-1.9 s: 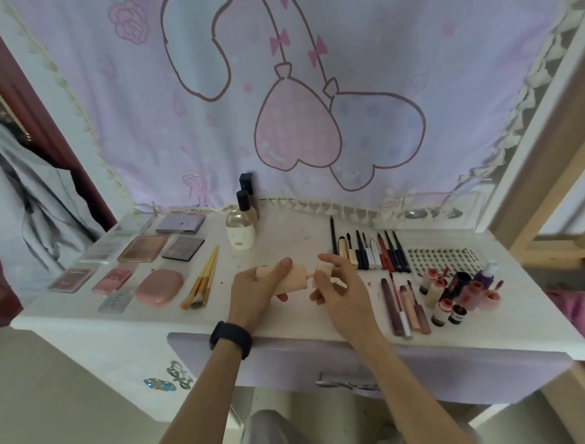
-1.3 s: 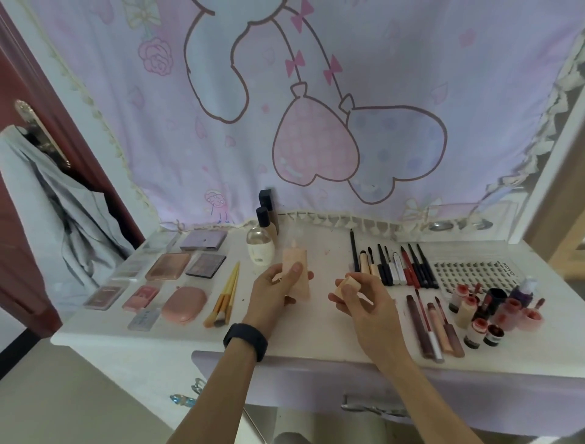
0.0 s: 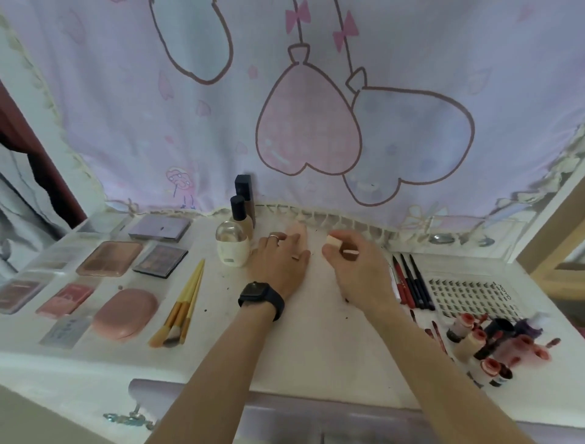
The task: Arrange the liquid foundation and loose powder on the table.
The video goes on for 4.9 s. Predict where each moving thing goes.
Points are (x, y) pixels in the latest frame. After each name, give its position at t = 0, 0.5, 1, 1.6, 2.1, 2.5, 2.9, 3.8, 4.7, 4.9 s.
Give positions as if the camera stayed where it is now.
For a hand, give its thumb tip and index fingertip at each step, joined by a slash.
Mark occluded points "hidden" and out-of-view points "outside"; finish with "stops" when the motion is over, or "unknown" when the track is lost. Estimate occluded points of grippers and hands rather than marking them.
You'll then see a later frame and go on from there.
small peach tube cap: (334, 243) (321, 228) (316, 219) (322, 231) stops
rounded cream-white bottle: (233, 249) (233, 249) (233, 249) (232, 249) (231, 248) (269, 302) (309, 353) (307, 338) (311, 345) (311, 343)
clear domed bottle cap: (230, 231) (230, 231) (230, 231) (228, 230) (226, 230) (276, 275) (340, 348) (338, 339) (344, 332) (346, 331)
left hand: (306, 249)/(295, 232) (304, 248)/(294, 231) (303, 247)/(295, 232) (235, 256)/(229, 217) (228, 250)/(221, 234) (275, 279)/(268, 257) (328, 320)/(325, 317) (329, 333)/(322, 337) (315, 303)/(315, 340) (312, 295)/(313, 336)
right hand: (327, 245)/(327, 233) (324, 229)/(321, 223) (321, 229)/(317, 219) (309, 338)/(303, 322) (314, 353)/(307, 337) (320, 345)/(318, 317) (344, 329)/(334, 336) (346, 322)/(337, 330) (334, 339)/(339, 312) (337, 341)/(339, 316)

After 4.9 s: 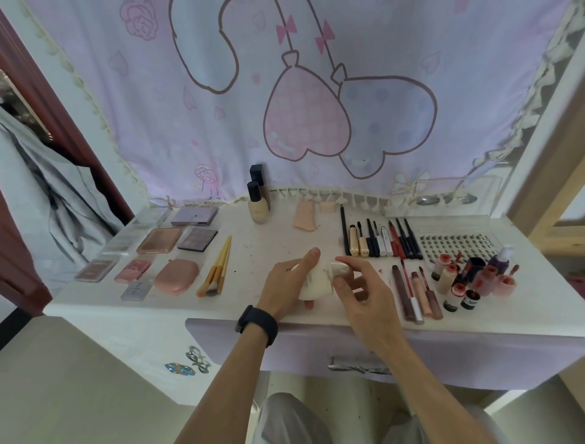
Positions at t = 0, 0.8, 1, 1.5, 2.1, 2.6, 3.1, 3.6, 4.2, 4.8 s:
rounded cream-white bottle: (315, 284) (301, 233) (299, 229) stops
clear domed bottle cap: (341, 271) (345, 268) (345, 268) (333, 234) (325, 233) (329, 233) stops
round beige foundation bottle: (259, 211) (259, 211) (259, 211) (259, 211) (259, 211) (259, 211) (259, 211) (259, 211) (257, 208) (275, 251)
round black applicator cap: (254, 191) (254, 191) (254, 191) (254, 191) (254, 191) (254, 191) (254, 191) (254, 191) (253, 191) (285, 234)
left hand: (313, 246)/(318, 280) (308, 234)/(296, 225) (303, 229)/(293, 220) (296, 232)/(292, 220) (292, 231)/(289, 220) (296, 231)/(291, 218) (298, 233)/(291, 217) (275, 229)/(268, 210) (262, 196)/(254, 212) (282, 261)/(278, 231)
right hand: (335, 280)/(335, 261) (338, 275)/(342, 259) (338, 275)/(342, 258) (330, 234)/(332, 227) (326, 232)/(324, 226) (331, 228)/(326, 221) (332, 228)/(330, 213) (314, 291)/(311, 279) (316, 294)/(315, 283) (320, 278)/(319, 264)

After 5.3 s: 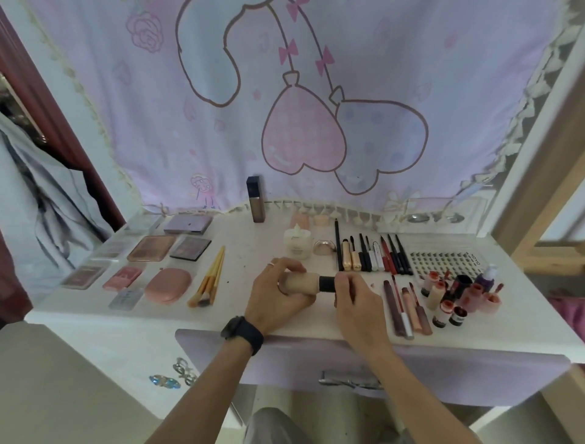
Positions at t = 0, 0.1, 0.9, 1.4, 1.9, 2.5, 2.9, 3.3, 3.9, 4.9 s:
round beige foundation bottle: (300, 283) (302, 281) (297, 274) (289, 270) (282, 269) (277, 265) (281, 268) (275, 265) (274, 265) (281, 262)
round black applicator cap: (328, 284) (332, 282) (320, 266) (312, 251) (303, 251) (298, 243) (308, 241) (315, 235) (323, 223) (341, 262)
left hand: (312, 296)/(303, 271) (314, 296)/(308, 272) (294, 252)/(303, 272) (280, 251)/(296, 267) (271, 249)/(291, 261) (267, 248)/(288, 259) (269, 249)/(291, 259) (261, 248)/(285, 256) (261, 248)/(286, 257) (294, 266)/(286, 255)
right hand: (338, 273)/(331, 288) (341, 271)/(334, 289) (322, 257)/(317, 256) (314, 255)/(308, 244) (295, 241)/(302, 240) (303, 242)/(295, 231) (306, 233)/(304, 234) (316, 236)/(303, 231) (327, 228)/(308, 222) (336, 270)/(342, 258)

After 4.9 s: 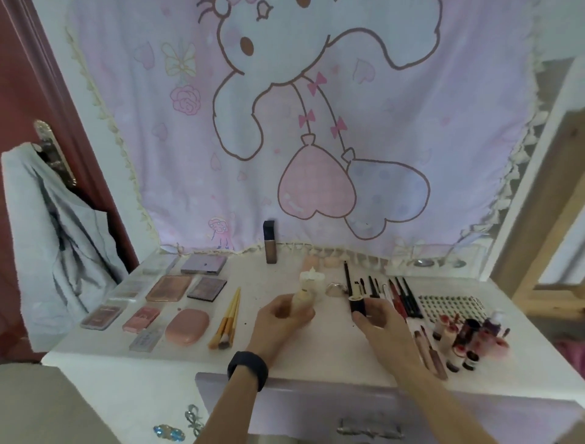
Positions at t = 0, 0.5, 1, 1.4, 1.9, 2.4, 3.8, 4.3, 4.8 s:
round black applicator cap: (357, 306) (342, 309) stops
tall square foundation bottle: (271, 252) (271, 252) (271, 252) (271, 252) (271, 252) (271, 252) (279, 317) (353, 367) (369, 385)
square black cap: (269, 230) (269, 230) (269, 230) (269, 230) (269, 230) (269, 230) (283, 280) (387, 355) (405, 361)
left hand: (314, 309)/(305, 297) (319, 311)/(311, 297) (316, 316)/(305, 306) (317, 317)/(305, 314) (317, 319)/(304, 316) (279, 280)/(270, 258) (288, 305)/(285, 303) (375, 364)/(372, 368) (393, 369)/(393, 395)
right hand: (352, 314)/(358, 302) (340, 313)/(347, 306) (339, 314)/(349, 309) (335, 315)/(347, 316) (337, 315)/(347, 316) (345, 347)/(352, 340) (341, 336)/(344, 325) (376, 321)/(385, 353) (389, 325)/(403, 367)

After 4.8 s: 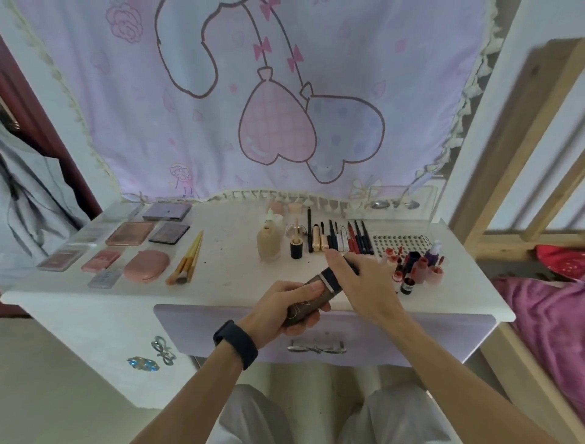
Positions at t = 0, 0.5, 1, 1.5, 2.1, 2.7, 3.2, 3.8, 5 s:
tall square foundation bottle: (306, 301) (292, 292) (277, 276) (259, 264) (257, 267) (266, 270) stops
square black cap: (335, 276) (326, 268) (318, 248) (311, 243) (297, 268) (297, 275) stops
left hand: (325, 285)/(328, 309) (314, 280)/(314, 301) (294, 269)/(293, 289) (273, 262)/(273, 257) (268, 270)/(263, 256) (272, 285)/(265, 273) (272, 285)/(265, 272) (271, 284)/(264, 270) (184, 265)/(182, 256)
right hand: (328, 250)/(338, 285) (317, 241)/(341, 276) (310, 220)/(335, 255) (305, 242)/(305, 245) (293, 271)/(297, 261) (298, 281)/(300, 266) (297, 285)/(301, 272) (298, 287)/(301, 274) (206, 307)/(208, 288)

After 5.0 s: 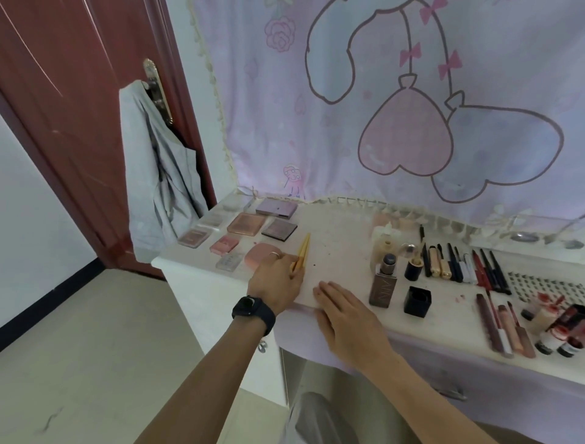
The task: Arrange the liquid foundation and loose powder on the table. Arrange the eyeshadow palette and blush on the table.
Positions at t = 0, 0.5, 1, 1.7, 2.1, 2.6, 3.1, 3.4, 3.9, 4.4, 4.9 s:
bunch of yellow makeup brushes: (298, 259) (318, 265) (351, 274) (353, 277) stops
left hand: (301, 265)/(297, 255) (320, 277)/(322, 271) (356, 290)/(354, 277) (356, 295)/(353, 287) (357, 296)/(357, 288) (356, 294)/(353, 288) (355, 294)/(352, 284) (355, 296)/(353, 285) (280, 277)/(279, 260) (271, 267)/(255, 245) (265, 254)/(258, 242)
right hand: (319, 311)/(320, 292) (349, 339)/(346, 317) (422, 349)/(438, 327) (420, 356)/(438, 324) (419, 358)/(438, 324) (420, 359)/(435, 326) (419, 359)/(434, 327) (419, 359)/(434, 325) (343, 339)/(340, 318) (284, 298)/(286, 283) (283, 296)/(282, 283)

